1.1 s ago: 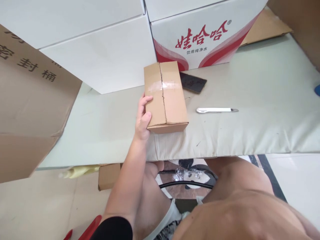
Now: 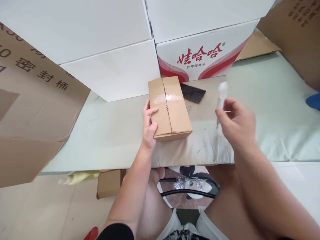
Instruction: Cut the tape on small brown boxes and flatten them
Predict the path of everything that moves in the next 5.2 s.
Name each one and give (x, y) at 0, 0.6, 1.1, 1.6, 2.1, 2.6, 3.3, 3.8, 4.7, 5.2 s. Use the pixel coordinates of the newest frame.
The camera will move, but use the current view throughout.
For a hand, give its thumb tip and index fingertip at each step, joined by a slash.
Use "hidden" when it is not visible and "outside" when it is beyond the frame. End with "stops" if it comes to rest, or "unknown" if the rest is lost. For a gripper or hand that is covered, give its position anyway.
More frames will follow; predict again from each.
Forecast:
small brown taped cardboard box: (170, 109) (194, 127) (190, 126) (189, 125) (188, 125) (189, 123) (188, 125) (192, 125) (189, 125) (194, 117)
white utility knife: (221, 103) (252, 127) (218, 131) (220, 130) (215, 132) (217, 139) (240, 144) hidden hidden hidden
left hand: (157, 125)/(158, 111) (189, 148)/(184, 133) (188, 147)/(189, 129) (187, 146)/(187, 129) (187, 146)/(187, 129) (187, 147)/(188, 129) (186, 144)/(186, 130) (184, 142)/(184, 129) (180, 140)/(182, 128) (176, 135)/(170, 119)
right hand: (215, 111)/(215, 106) (235, 115)/(218, 112) (203, 128)/(199, 124) (201, 123)/(202, 117) (201, 127)/(196, 124) (202, 133)/(199, 132) (210, 135)/(208, 140) unknown

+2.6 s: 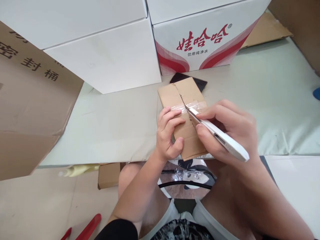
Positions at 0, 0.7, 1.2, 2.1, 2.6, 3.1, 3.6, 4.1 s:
small brown taped cardboard box: (188, 116) (186, 117) (191, 118) (187, 118) (193, 109) (174, 117) (168, 111) (170, 105)
white utility knife: (218, 133) (242, 139) hidden hidden hidden hidden (231, 129) (231, 129)
left hand: (185, 141)/(186, 123) (184, 139)/(184, 123) (182, 136)/(182, 123) (178, 134)/(180, 121) (173, 128)/(167, 112) (138, 115)/(129, 101) (152, 127)/(131, 98) (146, 120)/(132, 98)
right hand: (201, 126)/(198, 125) (210, 129)/(208, 133) unknown

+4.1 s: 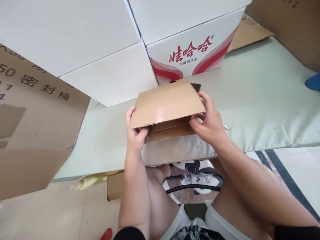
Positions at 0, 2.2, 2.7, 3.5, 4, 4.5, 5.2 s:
small brown taped cardboard box: (168, 111) (193, 163) (188, 160) (175, 96) (191, 117) (205, 85) (216, 59)
right hand: (190, 118)/(196, 92) (207, 107)/(206, 113) (209, 106)/(206, 112) (217, 99)/(210, 100) (223, 138)/(226, 135) unknown

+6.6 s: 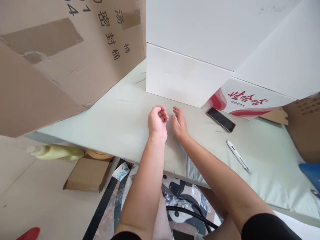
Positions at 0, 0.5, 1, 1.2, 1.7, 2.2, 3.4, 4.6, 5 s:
left hand: (160, 109)/(162, 110) (153, 108)/(158, 110) (160, 109)/(160, 113) (173, 125)/(175, 122) (173, 127)/(177, 127) (169, 117)/(172, 120) (163, 107)/(165, 108) (152, 105)/(151, 104) (160, 103)/(157, 105)
right hand: (171, 116)/(170, 108) (168, 118)/(163, 116) (169, 123)/(165, 120) (170, 123)/(170, 120) (171, 123)/(172, 119) (173, 123)/(172, 119) (172, 123)/(172, 119) (169, 125)/(168, 122) (170, 125)/(169, 121)

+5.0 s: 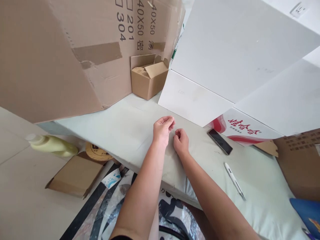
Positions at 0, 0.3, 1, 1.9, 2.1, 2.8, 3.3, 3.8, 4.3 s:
small brown cardboard box with loose flaps: (149, 78) (149, 78) (136, 78) (209, 144) (238, 160) (291, 171) (282, 173) (256, 167) (261, 171)
left hand: (174, 117)/(171, 118) (166, 119)/(165, 116) (148, 116)/(147, 114) (148, 109)/(138, 109) (188, 115)/(176, 116) (190, 125)/(186, 119) (212, 120)/(205, 119) (220, 133)/(213, 125) (228, 146)/(217, 138)
right hand: (176, 137)/(175, 134) (175, 138)/(174, 134) (148, 85)/(142, 77) (227, 148)/(224, 139) (260, 172)/(256, 162) (263, 179)/(264, 165) (255, 180)/(255, 168) (242, 182)/(239, 175) (245, 189)/(245, 182)

